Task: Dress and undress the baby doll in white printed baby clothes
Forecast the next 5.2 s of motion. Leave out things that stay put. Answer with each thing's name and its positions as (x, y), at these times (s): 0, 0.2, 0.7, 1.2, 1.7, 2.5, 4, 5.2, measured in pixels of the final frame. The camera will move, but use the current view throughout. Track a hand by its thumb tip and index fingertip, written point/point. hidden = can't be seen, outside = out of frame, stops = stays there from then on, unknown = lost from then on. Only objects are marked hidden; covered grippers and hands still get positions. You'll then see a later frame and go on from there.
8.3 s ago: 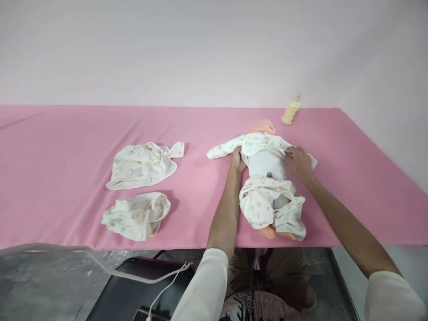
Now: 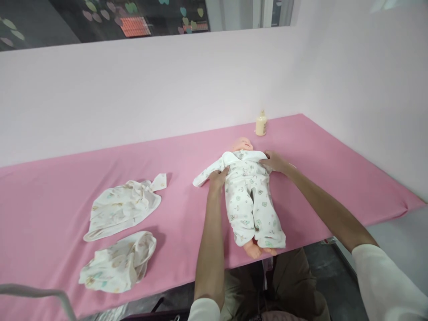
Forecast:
white printed baby shirt: (243, 158) (244, 156) (245, 155) (246, 168) (246, 169) (247, 169) (251, 175) (249, 171)
left hand: (229, 165)/(227, 172) (230, 164)/(222, 165) (223, 160)/(224, 163) (223, 187)/(225, 179) (219, 190)/(222, 188) (244, 195)/(243, 191) (240, 164)/(243, 159) (238, 160)/(239, 157)
right hand: (260, 161)/(263, 160) (261, 152)/(266, 152) (266, 156)/(269, 158) (272, 181)/(270, 181) (275, 189)/(277, 194) (257, 193)/(254, 192) (239, 154)/(238, 153) (245, 152)/(246, 153)

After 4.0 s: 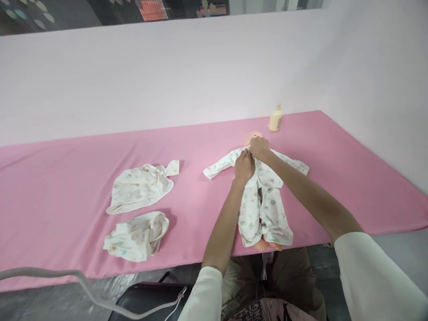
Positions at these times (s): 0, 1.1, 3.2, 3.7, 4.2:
right hand: (251, 148)/(250, 147) (256, 147)/(258, 147) (254, 153)/(255, 155) stops

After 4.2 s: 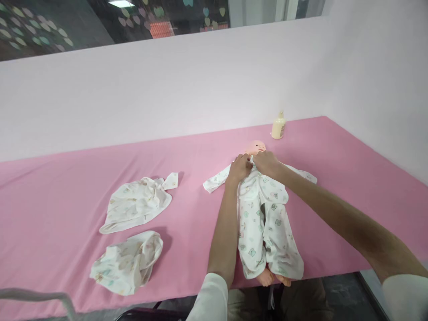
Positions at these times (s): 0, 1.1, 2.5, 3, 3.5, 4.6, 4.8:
white printed baby shirt: (260, 184) (260, 181) (263, 176) (284, 178) (284, 174) (230, 185) (228, 187)
left hand: (250, 164)/(251, 163) (249, 167)/(249, 165) (234, 172)/(237, 174) (224, 172)/(218, 165) (225, 163)/(226, 165) (218, 172)/(214, 177) (218, 171)/(212, 175)
right hand: (259, 164)/(255, 163) (264, 164)/(271, 168) (281, 171)/(283, 173) (314, 175)/(314, 175) (240, 172)/(237, 171) (241, 168)/(238, 160) (231, 172)/(225, 169)

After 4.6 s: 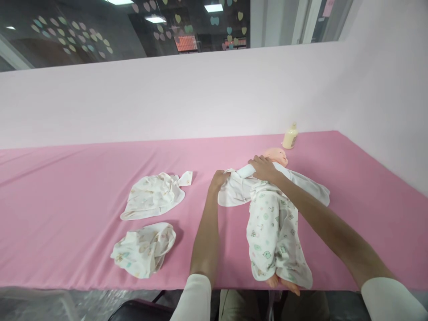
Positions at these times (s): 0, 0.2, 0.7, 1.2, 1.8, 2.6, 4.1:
white printed baby shirt: (241, 188) (239, 190) (237, 191) (237, 194) (298, 185) (306, 189) (307, 194)
left hand: (230, 174)/(226, 178) (230, 173)/(225, 176) (225, 176)/(223, 179) (231, 175)/(230, 178) (237, 165)/(235, 168) (288, 178)/(292, 178) (305, 180)/(306, 173)
right hand: (253, 172)/(250, 165) (243, 176)/(237, 172) (240, 174)/(239, 173) (232, 178)/(232, 173) (323, 182)/(322, 189) (358, 182)/(353, 184) (333, 190)/(337, 194)

